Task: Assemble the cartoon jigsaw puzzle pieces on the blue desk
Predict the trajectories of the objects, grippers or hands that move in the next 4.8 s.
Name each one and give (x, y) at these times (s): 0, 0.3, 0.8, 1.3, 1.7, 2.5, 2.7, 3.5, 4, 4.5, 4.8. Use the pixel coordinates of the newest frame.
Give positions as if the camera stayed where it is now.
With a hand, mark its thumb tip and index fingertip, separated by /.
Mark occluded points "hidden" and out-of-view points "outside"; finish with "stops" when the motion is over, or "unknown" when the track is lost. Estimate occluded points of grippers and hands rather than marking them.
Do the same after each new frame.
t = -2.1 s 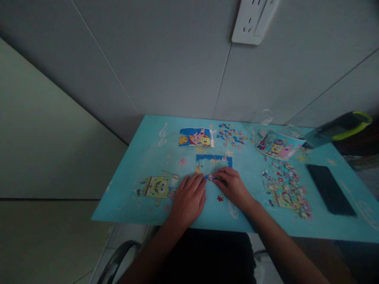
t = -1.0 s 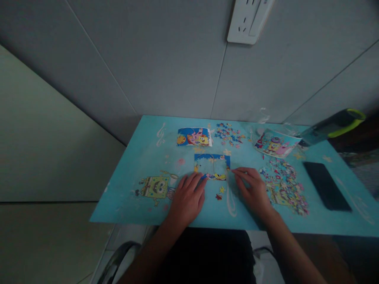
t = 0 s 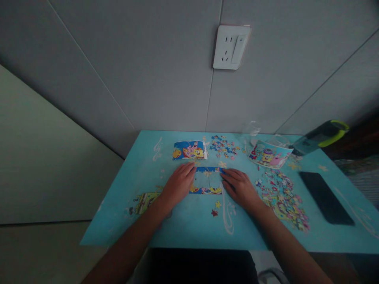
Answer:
yellow jigsaw piece: (218, 204) (218, 204) (218, 204) (218, 205) (218, 204) (224, 185) (223, 185) (225, 186) (226, 184) stops
left hand: (192, 178)/(198, 170) (192, 178)/(198, 170) (192, 178)/(200, 170) (198, 186)/(206, 181) (202, 189)/(209, 186) (201, 190)/(206, 187) stops
right hand: (225, 183)/(220, 175) (226, 182)/(220, 174) (229, 186)/(224, 181) (223, 208)/(219, 204) (221, 207)/(218, 203) (229, 188)/(225, 182) stops

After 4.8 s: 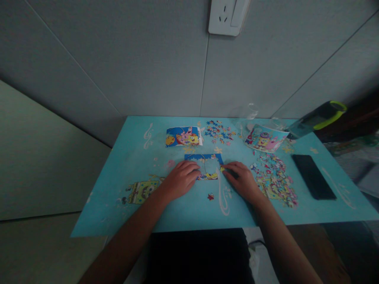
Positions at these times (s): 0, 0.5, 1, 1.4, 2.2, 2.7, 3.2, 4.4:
left hand: (196, 178)/(202, 176) (196, 177)/(202, 176) (197, 179)/(203, 177) (200, 186)/(208, 182) stops
right hand: (226, 172)/(221, 167) (228, 171)/(224, 167) (229, 170)/(225, 168) (228, 170)/(224, 167) (227, 171)/(224, 167) (226, 173)/(222, 167) (229, 172)/(224, 166) (233, 174)/(224, 167)

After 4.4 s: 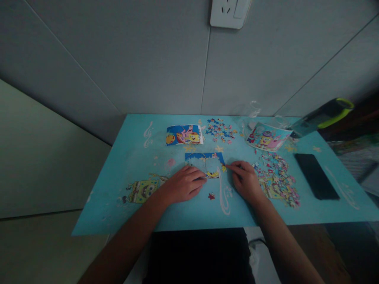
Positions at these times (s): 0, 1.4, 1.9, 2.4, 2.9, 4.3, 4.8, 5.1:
red jigsaw piece: (211, 196) (211, 196) (211, 196) (211, 196) (211, 196) (222, 178) (221, 179) (225, 175)
right hand: (234, 173)/(225, 166) (229, 173)/(224, 167) (230, 174)/(224, 168) (235, 173)/(227, 166) (233, 177)/(226, 171) (229, 183)/(229, 176) (223, 182)/(223, 179) (225, 178)/(227, 176)

